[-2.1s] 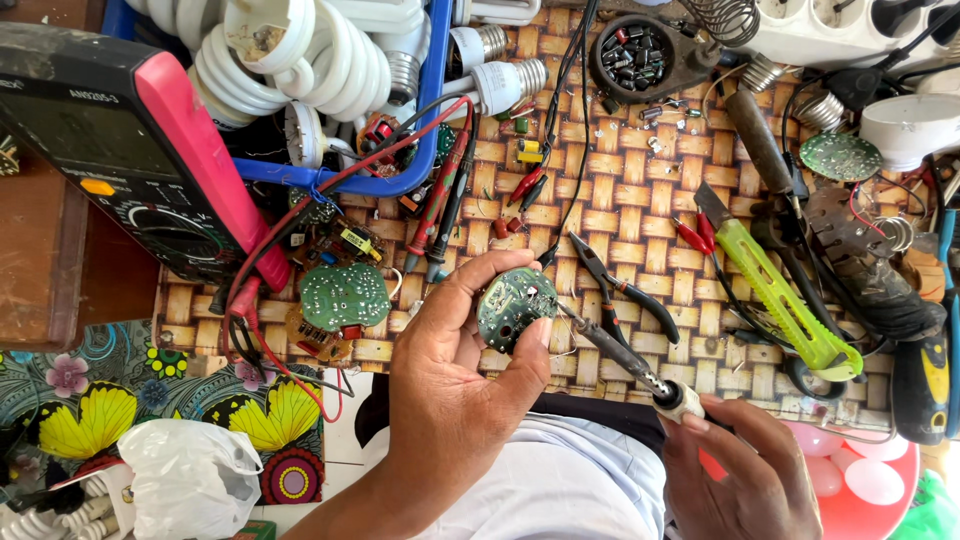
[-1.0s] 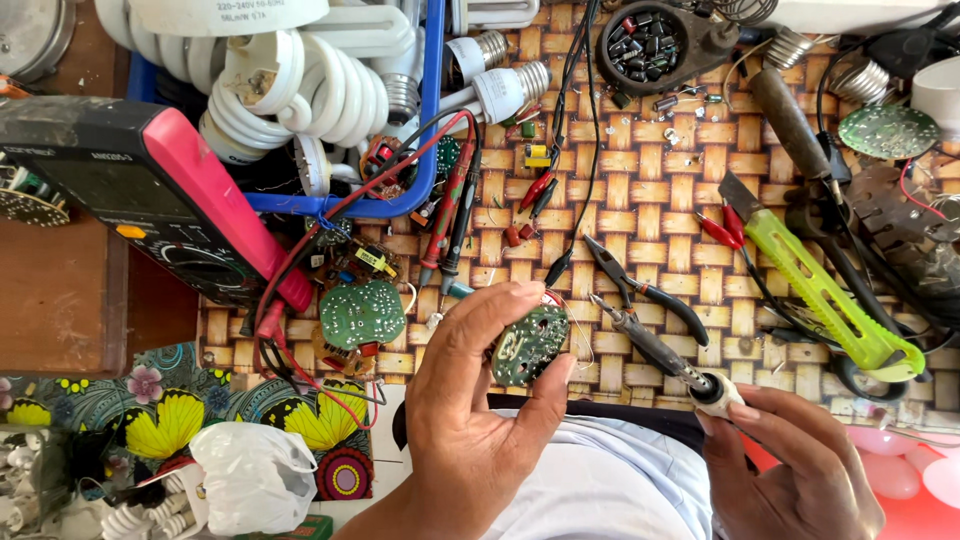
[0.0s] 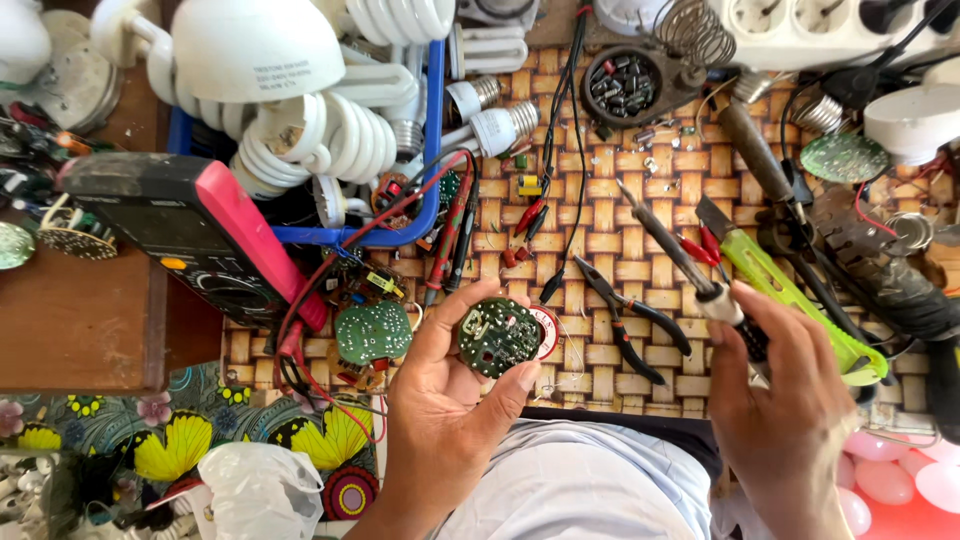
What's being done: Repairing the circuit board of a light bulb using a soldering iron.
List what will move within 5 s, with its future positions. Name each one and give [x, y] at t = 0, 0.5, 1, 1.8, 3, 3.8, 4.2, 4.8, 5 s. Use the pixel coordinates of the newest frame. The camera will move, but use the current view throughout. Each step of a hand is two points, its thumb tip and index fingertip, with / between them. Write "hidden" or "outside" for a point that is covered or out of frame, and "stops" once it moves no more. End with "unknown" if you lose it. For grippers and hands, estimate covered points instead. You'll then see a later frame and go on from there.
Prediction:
round green circuit board: [498, 336] [469, 333] [465, 324] [457, 325] [439, 368] [442, 374] stops
soldering iron with white collar: [708, 291] [679, 231] [679, 225] [575, 359] [640, 416] stops
left hand: [530, 370]/[490, 289] [500, 364]/[469, 292] [498, 349]/[471, 280] [493, 343]/[454, 286] [475, 380]/[426, 316] [479, 388]/[434, 329] stops
right hand: [721, 321]/[743, 295] [695, 266]/[704, 227] [694, 256]/[703, 220] [555, 382]/[570, 383] [643, 440]/[660, 387] [638, 434]/[652, 385] [637, 435]/[651, 391] stops

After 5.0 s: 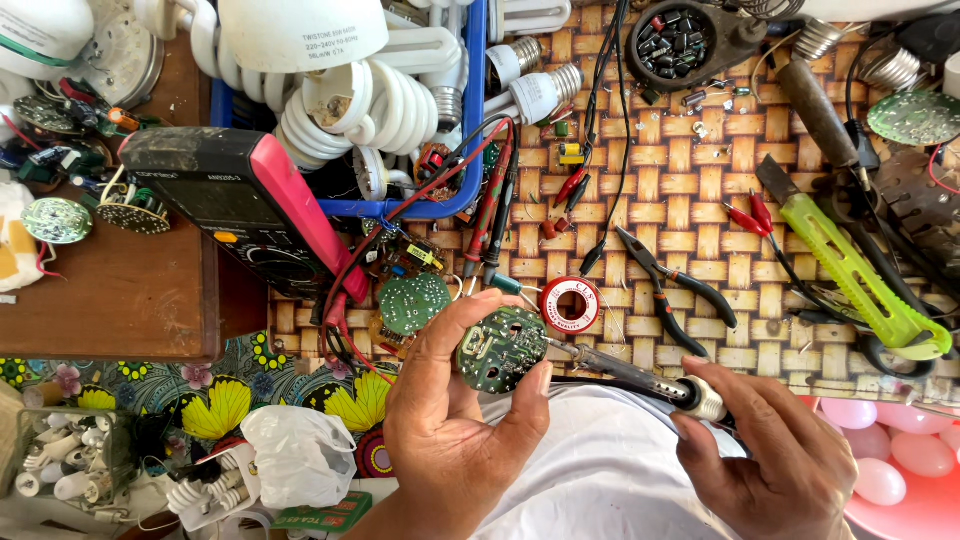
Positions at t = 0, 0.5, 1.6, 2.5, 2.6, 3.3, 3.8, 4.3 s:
round green circuit board: [501, 349] [506, 349] [512, 346] [517, 340] stops
left hand: [539, 363]/[493, 303] [541, 364]/[495, 303] [543, 357]/[510, 309] [545, 354]/[517, 305] [545, 356]/[517, 307] [545, 356]/[521, 300] [546, 361]/[509, 289] [546, 362]/[513, 290]
right hand: [684, 410]/[701, 371] [687, 405]/[701, 367] [689, 408]/[697, 366] [687, 404]/[688, 364] stops

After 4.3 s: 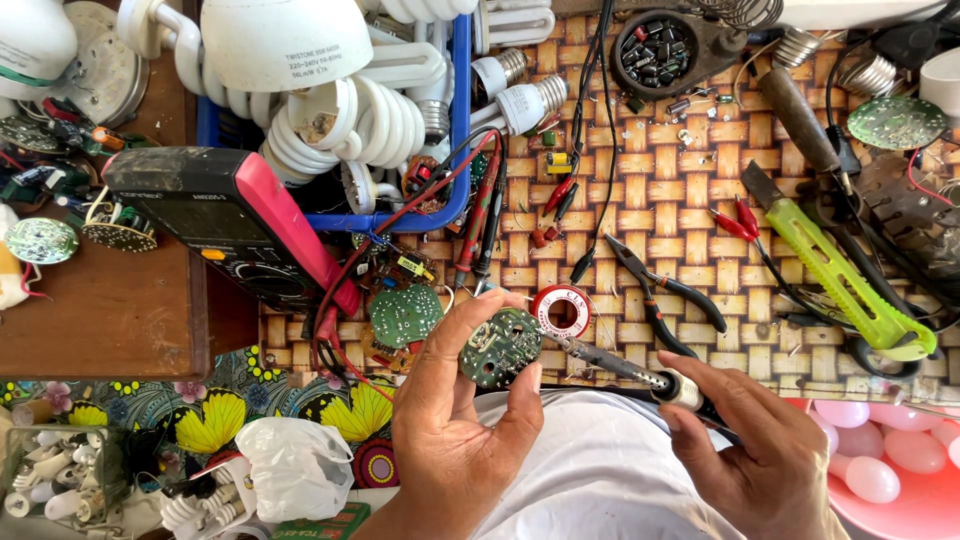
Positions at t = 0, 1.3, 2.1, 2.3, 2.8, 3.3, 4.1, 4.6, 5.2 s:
round green circuit board: [499, 347] [503, 341] [503, 343] [503, 341] [507, 335] [504, 322] [495, 347] [498, 334] [516, 331]
soldering iron with white collar: [663, 382] [656, 387] [649, 387] [648, 385] [654, 378] [784, 275] [612, 357] [611, 350] [627, 339]
left hand: [532, 371]/[497, 301] [532, 364]/[496, 302] [530, 363]/[494, 301] [530, 362]/[498, 300] [534, 356]/[502, 301] [537, 351]/[499, 284] [524, 369]/[492, 311] [525, 356]/[493, 299] [539, 349]/[509, 301]
right hand: [670, 408]/[672, 362] [695, 416]/[663, 370] [688, 412]/[658, 370] [689, 411]/[658, 370] [681, 402]/[670, 361] [790, 299]/[813, 256] [589, 376]/[593, 363] [590, 371]/[585, 356] [575, 367]/[591, 357]

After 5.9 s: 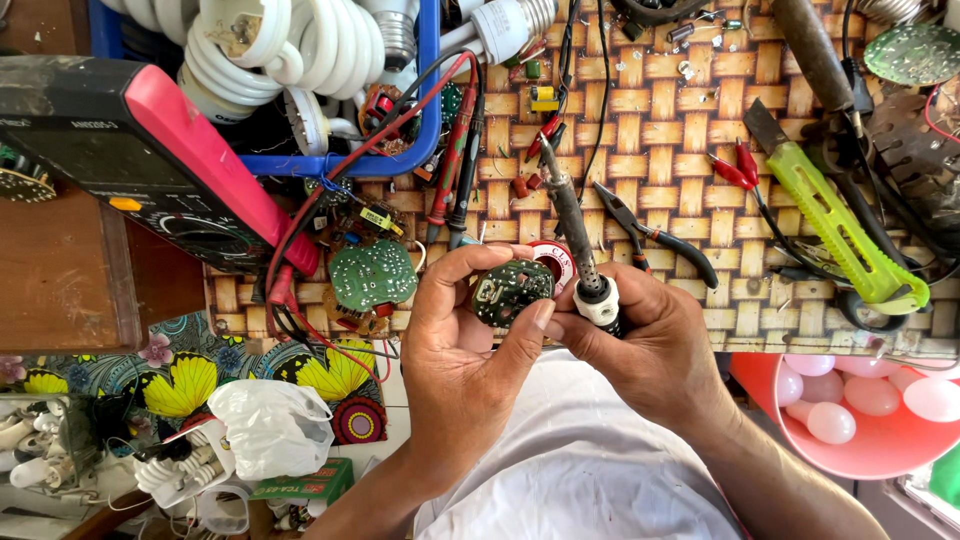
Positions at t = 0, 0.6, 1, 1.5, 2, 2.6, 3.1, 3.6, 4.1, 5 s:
round green circuit board: [513, 293] [509, 292] [507, 292] [510, 290] [511, 291] [510, 291] [493, 280] stops
soldering iron with white collar: [593, 287] [589, 287] [586, 287] [581, 286] [580, 286] [582, 283] [658, 303] [699, 311] [693, 310] [689, 315]
left hand: [542, 308]/[502, 260] [538, 304]/[511, 255] [536, 302]/[509, 253] [533, 298]/[516, 255] [533, 295]/[512, 253] [528, 292]/[511, 253] [514, 285]/[497, 245] [513, 292]/[502, 246] stops
right hand: [546, 323]/[563, 315] [544, 322]/[557, 310] [543, 319]/[557, 312] [540, 317]/[554, 309] [539, 315]/[550, 306] [535, 320]/[546, 307] [648, 356]/[661, 280] [691, 325]/[719, 287] [688, 324]/[711, 288] [685, 326]/[704, 297]

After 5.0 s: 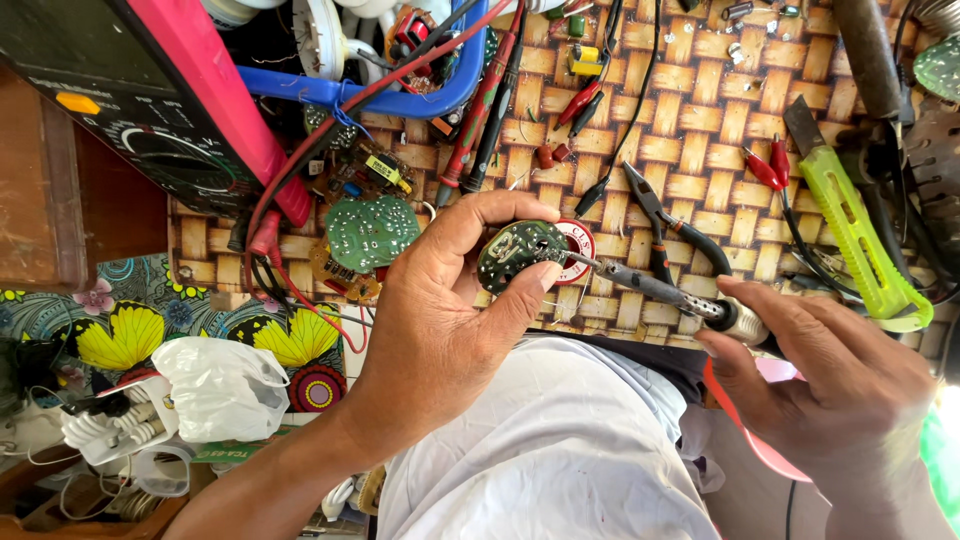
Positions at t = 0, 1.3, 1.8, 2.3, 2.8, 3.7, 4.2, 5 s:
round green circuit board: [522, 256] [529, 244] [528, 241] [538, 241] [541, 238] [538, 240] [541, 240] [546, 242]
left hand: [547, 270]/[545, 220] [560, 264]/[548, 204] [562, 265]/[553, 195] [578, 278]/[552, 175] [582, 282]/[551, 174] [585, 282]/[549, 175] [585, 283]/[550, 178] [590, 283]/[559, 183]
right hand: [708, 323]/[732, 295] [697, 331]/[738, 283] [692, 327]/[730, 281] [704, 327]/[742, 278] stops

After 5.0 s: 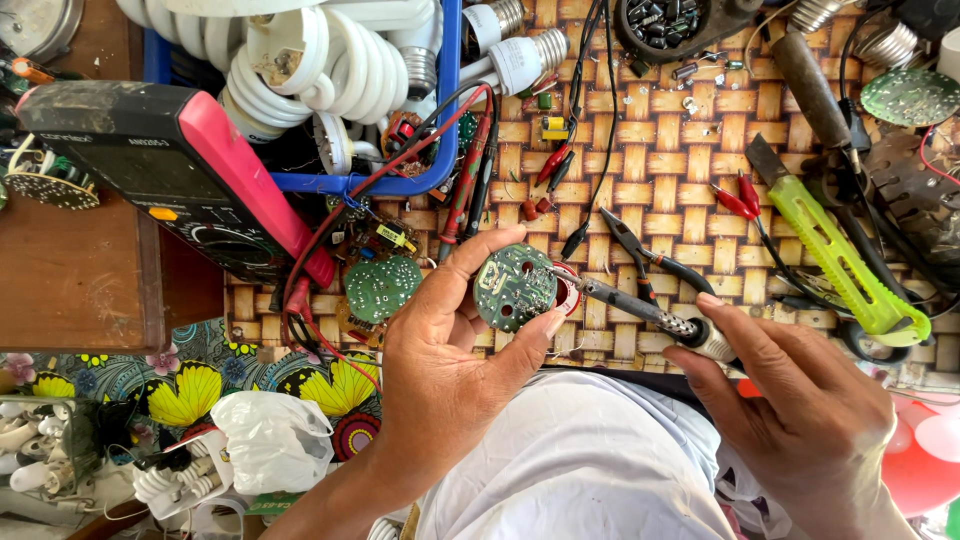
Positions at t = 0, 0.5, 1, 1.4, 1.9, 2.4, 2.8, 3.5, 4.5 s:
round green circuit board: [514, 288] [516, 287] [515, 286] [513, 293] [503, 320] [511, 328] stops
soldering iron with white collar: [690, 330] [690, 328] [689, 328] [705, 332] [690, 347] [680, 350] stops
left hand: [554, 320]/[521, 239] [554, 320]/[521, 237] [550, 319]/[510, 240] [547, 328]/[509, 249] [543, 340]/[489, 278] [556, 347]/[497, 290] [561, 351]/[496, 293] [565, 351]/[506, 297] [566, 353]/[500, 289]
right hand: [677, 347]/[713, 305] [672, 345]/[711, 306] [670, 343]/[710, 308] [694, 353]/[732, 308] [690, 370]/[705, 325] [677, 368]/[698, 333] stops

